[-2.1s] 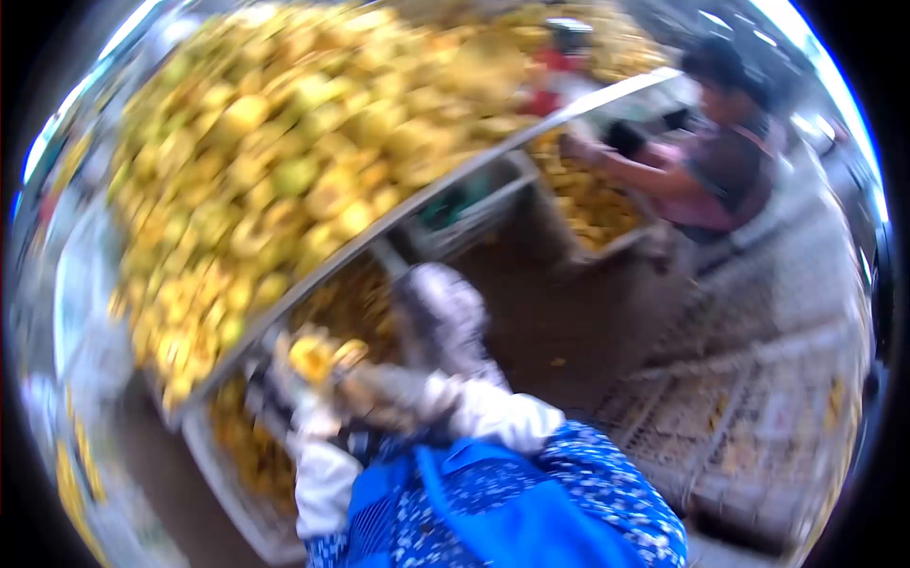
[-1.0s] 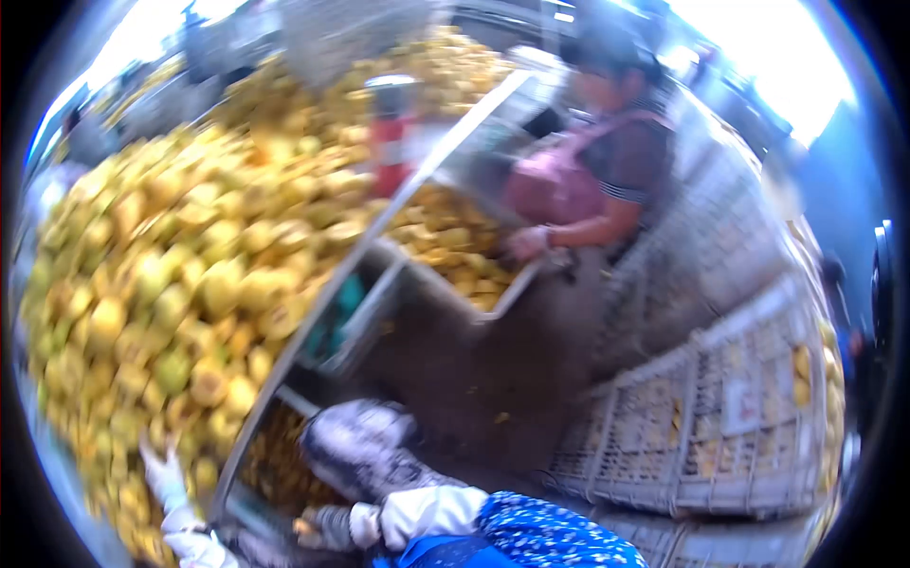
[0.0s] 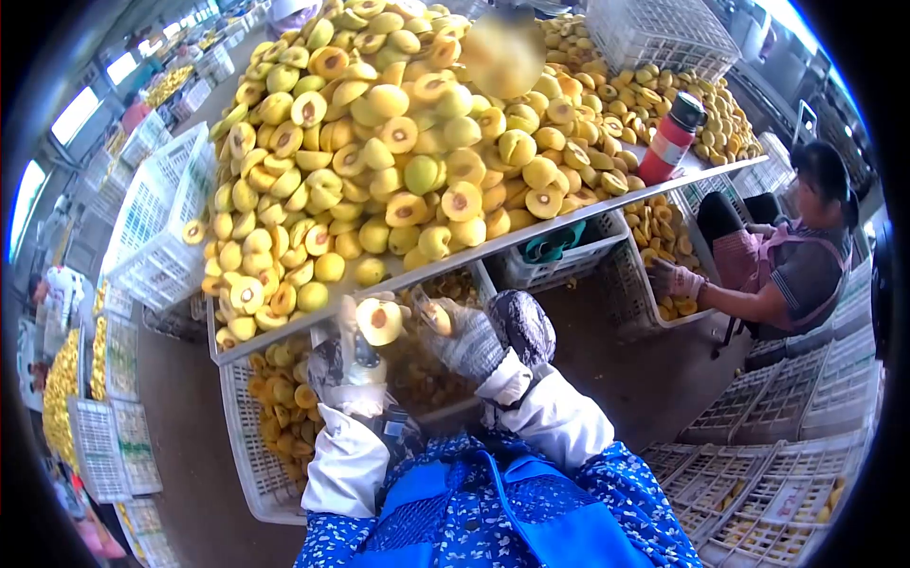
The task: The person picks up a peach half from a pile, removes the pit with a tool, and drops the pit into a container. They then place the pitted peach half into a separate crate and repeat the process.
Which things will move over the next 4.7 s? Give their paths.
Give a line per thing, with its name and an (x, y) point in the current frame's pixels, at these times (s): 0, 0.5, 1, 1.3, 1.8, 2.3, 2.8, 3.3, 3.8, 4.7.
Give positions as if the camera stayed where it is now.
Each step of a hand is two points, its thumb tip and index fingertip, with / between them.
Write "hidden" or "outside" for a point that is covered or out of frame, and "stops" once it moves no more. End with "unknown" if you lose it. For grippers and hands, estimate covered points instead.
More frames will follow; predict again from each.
pitting tool: (431, 312) (419, 317) (464, 344) (437, 333) (441, 350) (442, 350) (448, 348) (438, 361) (428, 374) (462, 355)
yellow peach half: (378, 319) (404, 317) (431, 314) (432, 323) (434, 330) (442, 322) (444, 332) (450, 350) (418, 354) hidden
left hand: (349, 300)/(387, 299) (424, 315)/(421, 308) (440, 313)/(427, 295) (417, 308)/(432, 301) (408, 308)/(425, 311) (427, 305)/(442, 308) (431, 305)/(445, 314) (447, 325)/(454, 340) (397, 323)/(427, 331) (448, 240)/(432, 213)
right hand: (422, 330)/(418, 312) (412, 322)/(418, 319) (462, 370)/(458, 344) (452, 356)/(445, 337) (445, 409)/(441, 347) (432, 369)/(434, 361) (436, 365)/(434, 370) (441, 372)/(431, 378) (434, 388)/(423, 382) (466, 359)/(471, 358)

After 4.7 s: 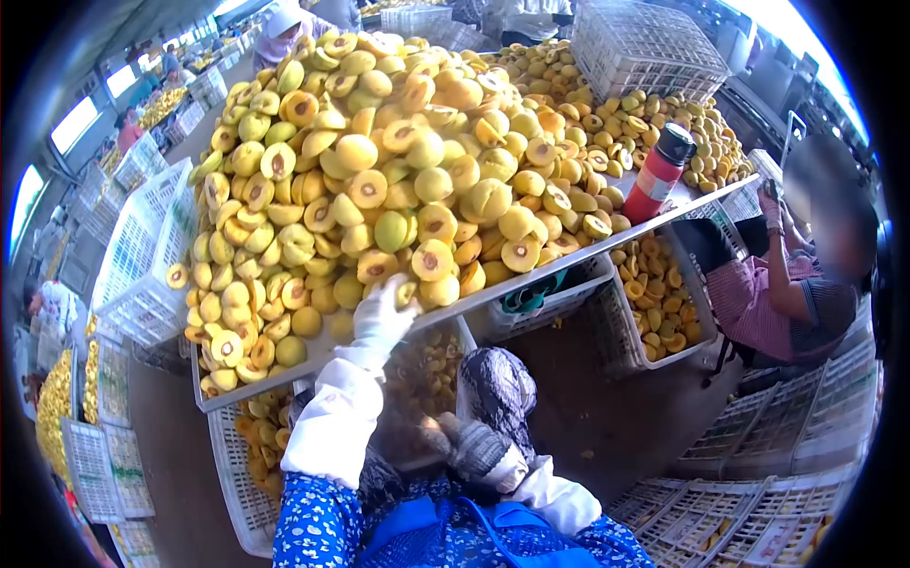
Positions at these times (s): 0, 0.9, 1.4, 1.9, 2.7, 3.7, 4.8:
pitting tool: (428, 425) (396, 400) (406, 407) (397, 409) (382, 412) (361, 414) (408, 407)
yellow peach half: (405, 293) (383, 388) (391, 389) (375, 392) (385, 399) (318, 399) hidden
left hand: (413, 304)/(397, 275) (355, 377)/(373, 371) (361, 369)/(385, 374) (355, 376)/(370, 376) (347, 372)/(386, 381) (323, 393)/(325, 385) (362, 304)/(344, 269)
right hand: (430, 431)/(438, 426) (397, 414)/(412, 410) (405, 427)/(396, 411) (379, 394)/(373, 381) (390, 420)/(390, 441) (349, 434)/(351, 410) (391, 415)/(389, 408)

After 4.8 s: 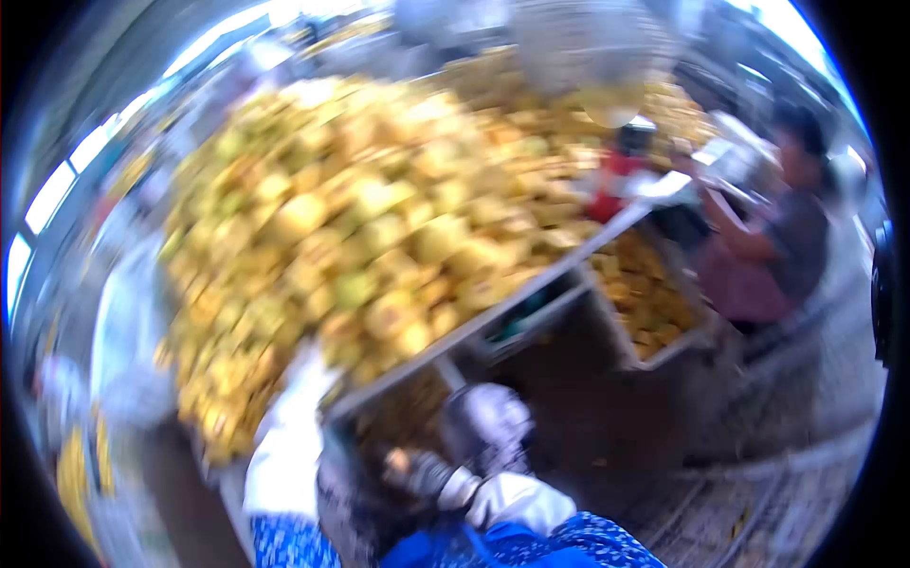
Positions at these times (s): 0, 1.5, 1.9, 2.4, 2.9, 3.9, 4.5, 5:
pitting tool: (397, 460) (361, 464) (378, 494) (377, 472) (372, 453) (380, 459) (375, 477) (402, 469)
yellow peach half: hidden (355, 456) (363, 473) hidden hidden hidden hidden hidden
yellow peach half: (328, 385) (328, 385) (328, 385) (328, 385) (298, 426) (350, 461) (362, 471) hidden
left hand: (338, 365)/(313, 334) (318, 444)/(347, 437) (331, 451)/(362, 452) (321, 390)/(292, 371) (277, 412)/(303, 407) (313, 447)/(347, 443) (346, 452)/(367, 456) (268, 452)/(248, 441)
right hand: (381, 471)/(379, 463) (366, 477)/(364, 478) (379, 485)/(369, 499) (380, 466)/(387, 492) (376, 463)/(371, 460) (376, 481)/(386, 466) (378, 485)/(375, 496) (392, 465)/(392, 487)

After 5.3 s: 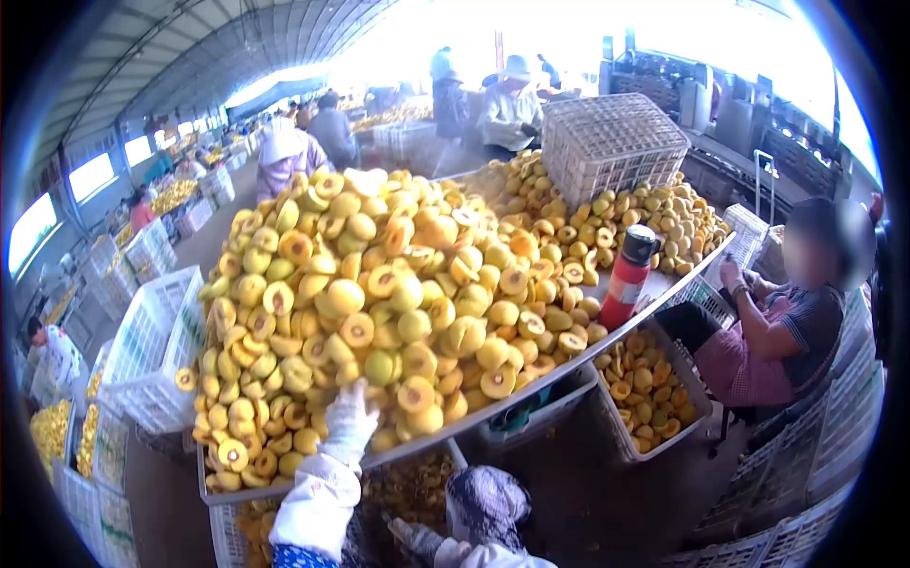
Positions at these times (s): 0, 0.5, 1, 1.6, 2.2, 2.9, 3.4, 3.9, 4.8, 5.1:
pitting tool: (392, 523) (394, 526) (387, 511) (359, 504) (378, 519) (371, 539) (351, 546) (381, 513) (362, 500) (372, 500)
yellow peach half: (365, 402) (360, 409) (313, 463) (348, 491) (376, 505) (367, 515) (307, 528) hidden hidden hidden
yellow peach half: hidden hidden hidden hidden hidden hidden hidden hidden (334, 480) (348, 499)
left hand: (375, 407)/(362, 381) (368, 416)/(352, 403) (283, 461)/(315, 451) (326, 489)/(339, 479) (360, 494)/(373, 493) (341, 498)/(363, 495) (275, 517)/(297, 509) (338, 434)/(328, 409) (310, 467)/(341, 468) (332, 492)/(347, 478)
right hand: (394, 517)/(388, 532) (395, 514)/(387, 523) (389, 520)/(384, 516) (365, 511)/(369, 503) (379, 526)/(380, 532) (382, 532)/(364, 543) (359, 535)/(356, 561) (387, 508)/(386, 531) (378, 523)/(375, 519) (379, 520)/(372, 508)

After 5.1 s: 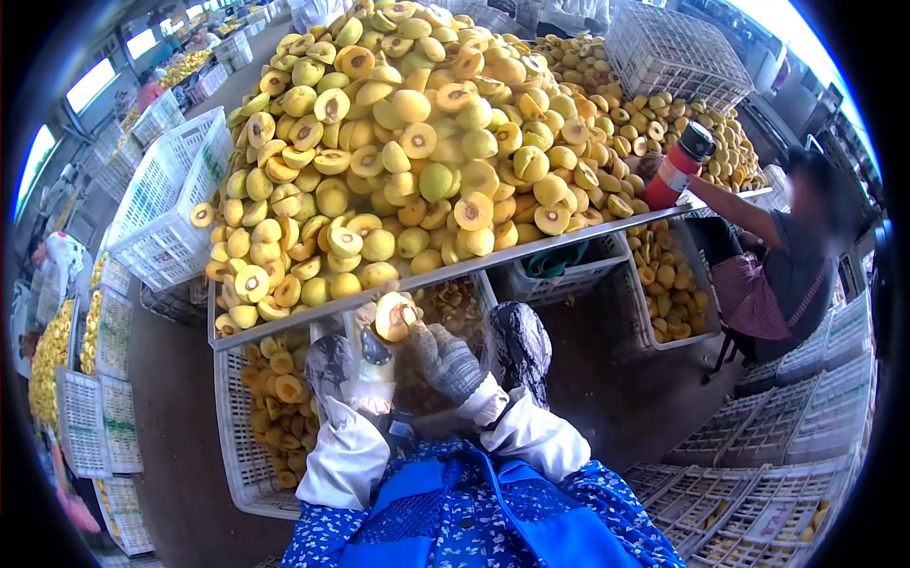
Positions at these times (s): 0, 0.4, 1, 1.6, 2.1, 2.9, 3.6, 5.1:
pitting tool: (415, 324) (412, 328) (414, 335) (423, 347) (437, 377) (425, 348) (409, 333) (431, 387)
yellow peach half: (395, 315) (403, 322) (408, 327) (417, 335) (433, 345) hidden hidden hidden
yellow peach half: (344, 241) (344, 241) (344, 241) (344, 241) (344, 241) (366, 289) (384, 326) (435, 358)
left hand: (379, 305)/(395, 292) (375, 313)/(391, 304) (379, 315)/(397, 311) (383, 314)/(413, 319) (409, 310)/(442, 329) (360, 246)/(337, 224) (352, 309)/(377, 300) (417, 336)/(437, 349)
right hand: (420, 348)/(413, 333) (422, 350)/(412, 331) (418, 357)/(409, 338) (424, 364)/(416, 355) (447, 366)/(445, 398) (432, 344)/(428, 373) (415, 355)/(412, 346) (434, 372)/(434, 401)

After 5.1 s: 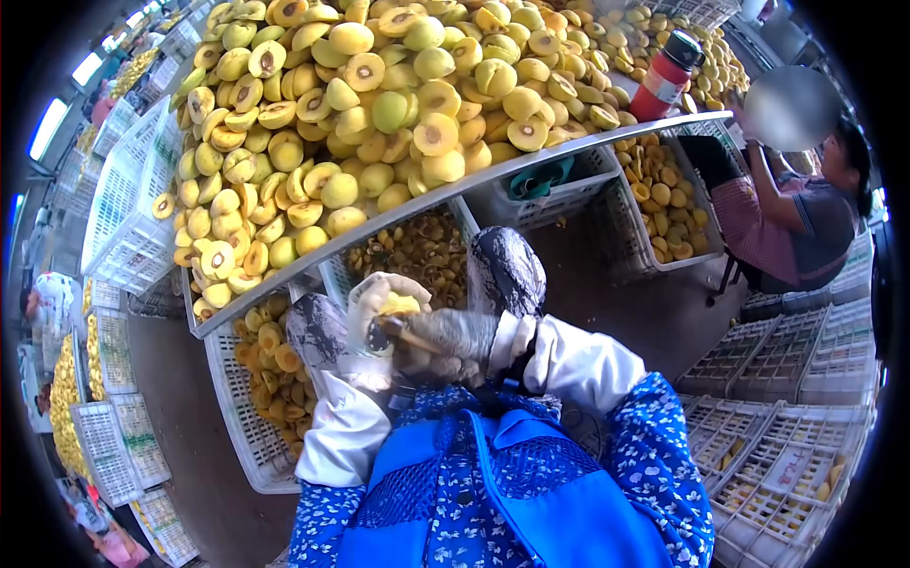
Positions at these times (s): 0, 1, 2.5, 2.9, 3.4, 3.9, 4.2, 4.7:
pitting tool: (409, 337) (407, 286) (390, 308) (395, 325) (402, 313) (408, 298) (387, 271) (379, 293)
yellow peach half: hidden (331, 179) (386, 291) (394, 305) hidden hidden hidden hidden
yellow peach half: hidden hidden (345, 220) (345, 220) (345, 220) (334, 194) (328, 259) (369, 288)
left hand: (382, 282)/(409, 293) (339, 199)/(338, 154) (359, 264)/(396, 271) (386, 280)/(400, 289) (283, 265)/(266, 253) (345, 214)/(346, 166) (293, 249)/(331, 238) (331, 271)/(361, 261)
right hand: (409, 319)/(416, 351) (420, 290)/(412, 306) (399, 305)/(390, 314) (398, 326)/(414, 361) (407, 310)/(401, 325) (412, 297)/(412, 318) (396, 294)/(398, 291) (391, 308)/(382, 295)

